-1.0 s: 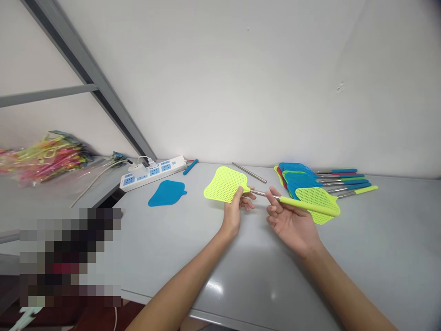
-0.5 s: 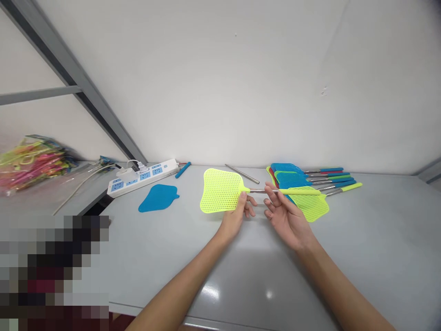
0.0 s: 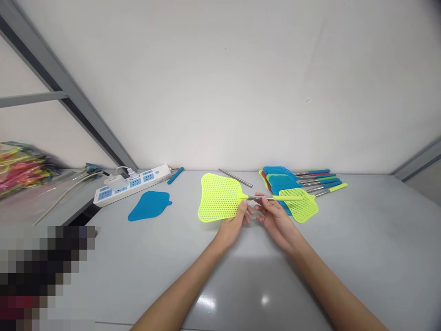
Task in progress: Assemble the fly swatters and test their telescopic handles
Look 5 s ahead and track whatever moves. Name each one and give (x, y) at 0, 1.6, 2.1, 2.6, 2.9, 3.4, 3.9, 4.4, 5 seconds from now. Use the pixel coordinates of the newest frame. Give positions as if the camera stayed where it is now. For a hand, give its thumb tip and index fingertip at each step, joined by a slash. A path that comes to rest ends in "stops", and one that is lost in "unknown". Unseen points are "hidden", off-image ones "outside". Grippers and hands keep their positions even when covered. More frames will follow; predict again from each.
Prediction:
neon yellow fly swatter: (248, 198) (321, 193) (322, 200) stops
blue swatter head: (150, 206) (150, 206) (150, 206) (150, 206) (150, 206) (147, 206) (184, 198) (197, 197) (197, 196)
telescopic metal rod: (236, 177) (236, 177) (236, 177) (236, 177) (236, 177) (236, 177) (232, 180) (233, 180) (232, 186)
left hand: (245, 202)/(253, 213) (255, 213)/(260, 219) (254, 215)/(259, 224) (245, 208)/(246, 218) (225, 197)/(226, 198) (189, 191)/(180, 193) (216, 198)/(210, 195) (225, 202)/(223, 197) (218, 198)/(214, 191)
right hand: (266, 199)/(259, 195) (318, 195)/(322, 200) (324, 196)/(329, 192) (326, 196)/(329, 187) (294, 194)/(293, 188) (258, 200)/(259, 190) (249, 189)/(249, 185) (250, 189)/(248, 185) (253, 188)/(249, 188)

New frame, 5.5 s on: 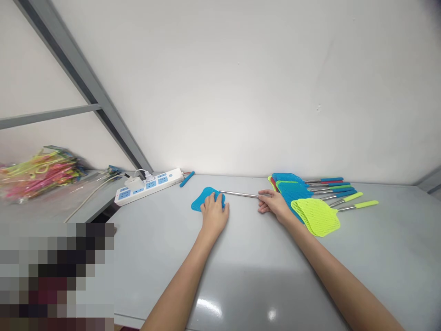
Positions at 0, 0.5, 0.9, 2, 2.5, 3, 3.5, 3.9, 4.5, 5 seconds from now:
blue swatter head: (207, 200) (210, 200) (210, 203) (211, 206) (213, 208) (213, 207) (216, 207) (218, 205) (220, 208) (221, 208)
telescopic metal rod: (241, 194) (241, 195) (242, 195) (251, 199) (254, 197) (255, 201) (256, 199) (257, 196) stops
right hand: (258, 197)/(259, 193) (257, 199)/(257, 196) (256, 201)/(257, 200) (269, 190)/(268, 192) (276, 186)/(275, 191) (276, 187)/(274, 192) (279, 185)/(276, 191) (282, 185)/(279, 191) (285, 184)/(278, 189) (284, 184)/(275, 190)

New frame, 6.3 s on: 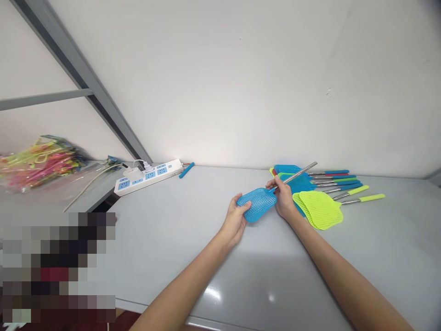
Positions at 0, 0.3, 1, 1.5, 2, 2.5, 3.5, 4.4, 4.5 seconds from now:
blue swatter head: (256, 204) (245, 202) (250, 203) (256, 209) (256, 213) (258, 217) (253, 209) (249, 219) (249, 219)
telescopic metal rod: (295, 176) (291, 177) (305, 168) (333, 161) (312, 161) (301, 165) (309, 163) stops
left hand: (252, 201)/(244, 192) (244, 197)/(231, 191) (250, 196)/(254, 193) (259, 204)/(260, 194) (258, 207)/(260, 209) (260, 207)/(259, 216) (256, 203)/(256, 196) (259, 216)/(262, 222) (258, 216)/(261, 224)
right hand: (277, 177)/(269, 185) (269, 180)/(258, 183) (320, 145)/(318, 157) (347, 130)/(347, 151) (321, 134)/(319, 155) (304, 144)/(304, 160) (317, 140)/(317, 156) (314, 141)/(315, 159) (313, 141)/(314, 159)

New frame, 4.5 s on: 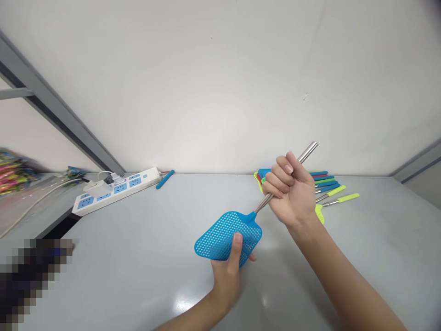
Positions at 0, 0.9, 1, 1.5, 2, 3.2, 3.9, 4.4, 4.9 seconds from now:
blue swatter head: (229, 238) (226, 236) (226, 236) (225, 238) (224, 237) (226, 238) (227, 238) (235, 228) (265, 236)
telescopic metal rod: (286, 177) (281, 179) (280, 179) (279, 179) (281, 178) (281, 178) (285, 181) (292, 171) (294, 161)
left hand: (239, 234)/(244, 242) (236, 235)/(239, 238) (236, 235)/(239, 238) (236, 235)/(240, 241) (238, 233)/(240, 242) (236, 238)/(242, 245) (238, 237)/(244, 246) (245, 232)/(253, 233) (224, 222)/(241, 204)
right hand: (290, 154)/(292, 174) (286, 157)/(285, 175) (284, 158)/(285, 175) (281, 160)/(281, 177) (282, 160)/(282, 178) (279, 163)/(280, 177) (286, 170)/(280, 185) (288, 163)/(279, 165) (297, 149)/(282, 151)

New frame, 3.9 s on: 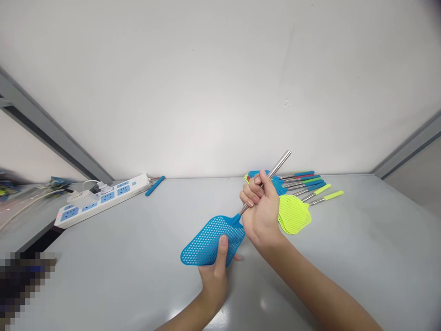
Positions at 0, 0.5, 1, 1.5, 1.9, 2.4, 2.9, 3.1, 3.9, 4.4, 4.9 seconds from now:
blue swatter head: (214, 242) (223, 232) (249, 237) (257, 273) (259, 260) (248, 252) (260, 258) (336, 233) (275, 142) (290, 147) (300, 205)
telescopic metal rod: (265, 183) (272, 174) (273, 164) (235, 191) (231, 190) (233, 187) (249, 182) (257, 182) (233, 189) (235, 179) (228, 194)
blue handle grip: (155, 186) (155, 186) (155, 186) (155, 186) (155, 186) (153, 186) (155, 190) (156, 188) (182, 196) (179, 211) (178, 211)
left hand: (225, 240)/(232, 249) (232, 235)/(241, 236) (208, 226)/(227, 207) (198, 204)/(193, 198) (165, 199)/(160, 194) (158, 201)/(156, 194) (161, 202)/(163, 192) (169, 203)/(163, 187) (186, 233)/(177, 203) (181, 229)/(168, 201) (184, 217)/(172, 199)
right hand: (266, 172)/(261, 187) (267, 165)/(260, 168) (275, 152)/(262, 155) (232, 181)/(224, 182) (231, 182)/(218, 185) (232, 181)/(220, 181) (246, 172)/(244, 157) (248, 171)/(237, 167) (235, 189)/(227, 186) (240, 176)/(229, 180) (225, 188)/(215, 193)

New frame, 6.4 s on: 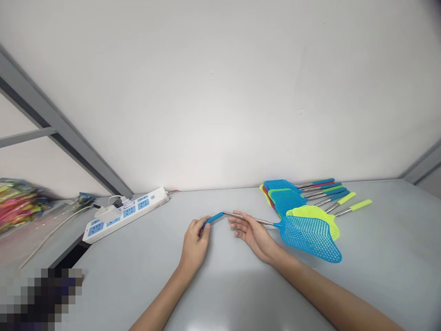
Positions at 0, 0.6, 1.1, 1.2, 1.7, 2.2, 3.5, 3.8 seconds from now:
blue swatter head: (309, 236) (317, 222) (313, 218) (312, 217) (309, 215) (308, 213) (298, 207) (291, 204)
telescopic metal rod: (249, 219) (258, 225) (260, 227) (259, 227) (258, 226) (258, 226) (257, 233) (259, 238)
blue handle grip: (213, 220) (221, 229) (230, 235) (230, 234) (230, 235) (229, 235) (237, 247) (243, 258)
left hand: (210, 224)/(212, 217) (220, 230)/(222, 232) (230, 239)/(233, 241) (230, 239)/(233, 241) (230, 239)/(234, 241) (229, 239)/(229, 247) (236, 253)/(231, 266) (240, 266)/(234, 284)
right hand: (246, 214)/(236, 212) (248, 218)/(240, 226) (242, 219)/(234, 227) (243, 219)/(234, 227) (243, 218)/(235, 226) (242, 218)/(235, 226) (252, 224)/(255, 231) (251, 233)/(256, 240)

